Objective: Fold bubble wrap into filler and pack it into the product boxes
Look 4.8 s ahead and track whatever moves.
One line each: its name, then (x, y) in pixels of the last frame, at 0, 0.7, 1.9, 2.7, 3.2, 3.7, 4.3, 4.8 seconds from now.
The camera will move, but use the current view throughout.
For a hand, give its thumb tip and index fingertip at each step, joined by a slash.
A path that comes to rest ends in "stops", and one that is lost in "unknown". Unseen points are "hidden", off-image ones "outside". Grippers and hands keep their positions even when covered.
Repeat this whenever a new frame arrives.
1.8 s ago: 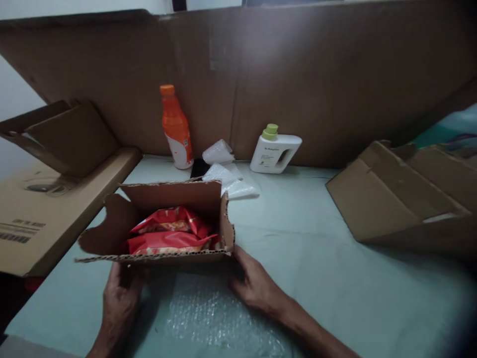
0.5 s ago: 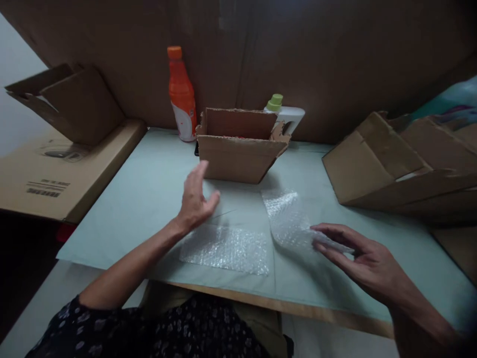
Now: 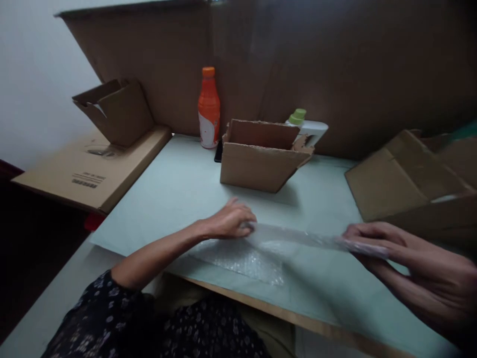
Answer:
bubble wrap strip: (242, 260) (242, 260) (252, 218) (251, 238) (239, 252) (240, 243) (240, 235) (242, 232)
bubble wrap strip: (306, 238) (243, 214) (252, 215) (251, 235) (239, 250) (240, 241) (238, 236) (242, 235)
left hand: (249, 227)/(252, 228) (198, 212)/(200, 208) (228, 208)/(233, 194) (218, 201)/(222, 193) (240, 199)/(248, 189) (215, 265)/(228, 257) (221, 291)/(231, 250) (225, 252)/(230, 239)
right hand: (350, 247)/(330, 240) (282, 236)/(275, 233) (289, 223)/(294, 208) (266, 239)/(265, 230) (261, 257)/(259, 240) (267, 263)/(253, 250) (258, 268)/(241, 263) (254, 261)/(252, 248)

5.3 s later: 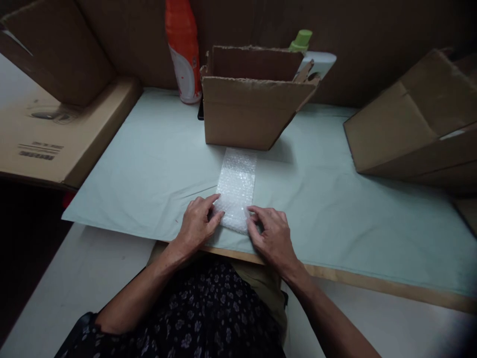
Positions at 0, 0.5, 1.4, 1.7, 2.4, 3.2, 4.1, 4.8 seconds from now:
cardboard box with red snack packets: (251, 99) (251, 99) (251, 99) (251, 99) (251, 99) (251, 99) (251, 99) (247, 152)
bubble wrap strip: (236, 193) (236, 190) (237, 193) (236, 190) (231, 191) (227, 194) (259, 199) (473, 202)
bubble wrap strip: (236, 193) (236, 190) (237, 193) (236, 190) (231, 191) (227, 194) (259, 199) (473, 202)
left hand: (218, 211)/(220, 195) (221, 211)/(219, 194) (227, 221)/(230, 208) (224, 214)/(233, 207) (220, 199)/(224, 193) (218, 190)/(212, 177) (240, 149)/(238, 110) (205, 171)/(220, 173)
right hand: (251, 217)/(245, 208) (240, 228)/(233, 221) (242, 220)/(236, 219) (243, 210)/(239, 206) (239, 214)/(235, 200) (237, 208)/(232, 195) (255, 204)/(250, 194) (375, 196)/(398, 176)

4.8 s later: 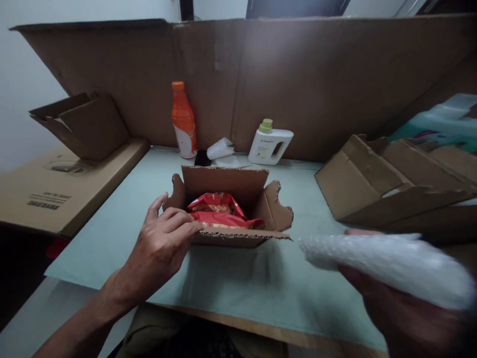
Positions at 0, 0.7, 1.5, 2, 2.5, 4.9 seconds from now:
cardboard box with red snack packets: (226, 212) (214, 215) (215, 219) (226, 218) (219, 214) outside
bubble wrap strip: (388, 265) (243, 200) (250, 207) (252, 206) (251, 201) hidden
bubble wrap strip: (388, 265) (243, 200) (250, 207) (252, 206) (251, 201) hidden
left hand: (191, 229)/(204, 230) (190, 235)/(201, 236) (185, 241)/(187, 220) (192, 240)/(178, 210) (187, 244)/(175, 212) outside/(460, 329)
right hand: (326, 256)/(340, 237) (244, 215)/(244, 201) (261, 201)/(264, 195) (258, 247)/(266, 225) (246, 243)/(258, 222) unknown

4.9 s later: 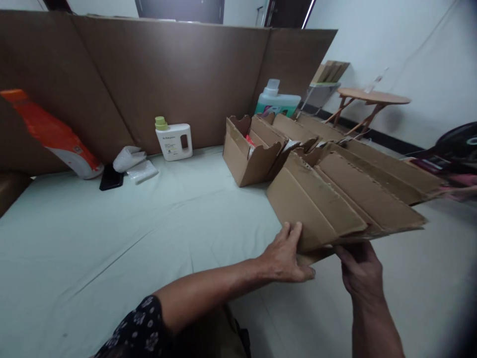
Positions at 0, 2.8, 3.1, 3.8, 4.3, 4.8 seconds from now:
cardboard box with red snack packets: (332, 204) (276, 191) stops
cardboard box with white and red packet: hidden hidden (63, 243) (92, 211) (114, 212) (102, 211)
bubble wrap strip: (129, 158) (129, 158) (129, 158) (129, 158) (126, 153) (200, 197)
bubble wrap strip: hidden hidden hidden hidden (126, 153) (201, 199)

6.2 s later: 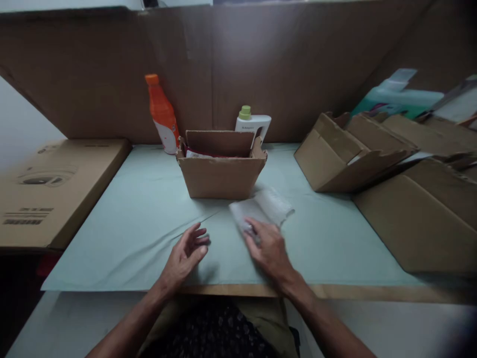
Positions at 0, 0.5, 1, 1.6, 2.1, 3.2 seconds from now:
cardboard box with white and red packet: (222, 167) (220, 168) (224, 152) stops
bubble wrap strip: (267, 209) (257, 219) (257, 219) (259, 221) (254, 238) (236, 232)
bubble wrap strip: (253, 215) (222, 243) (222, 243) (217, 238) (212, 240) (234, 236)
left hand: (205, 243)/(202, 223) (190, 196)/(180, 180) unknown
right hand: (243, 232)/(237, 218) (249, 194)/(255, 183) (251, 174)/(251, 170) (267, 213)/(262, 215) (279, 209)/(281, 214) (275, 215)/(276, 206)

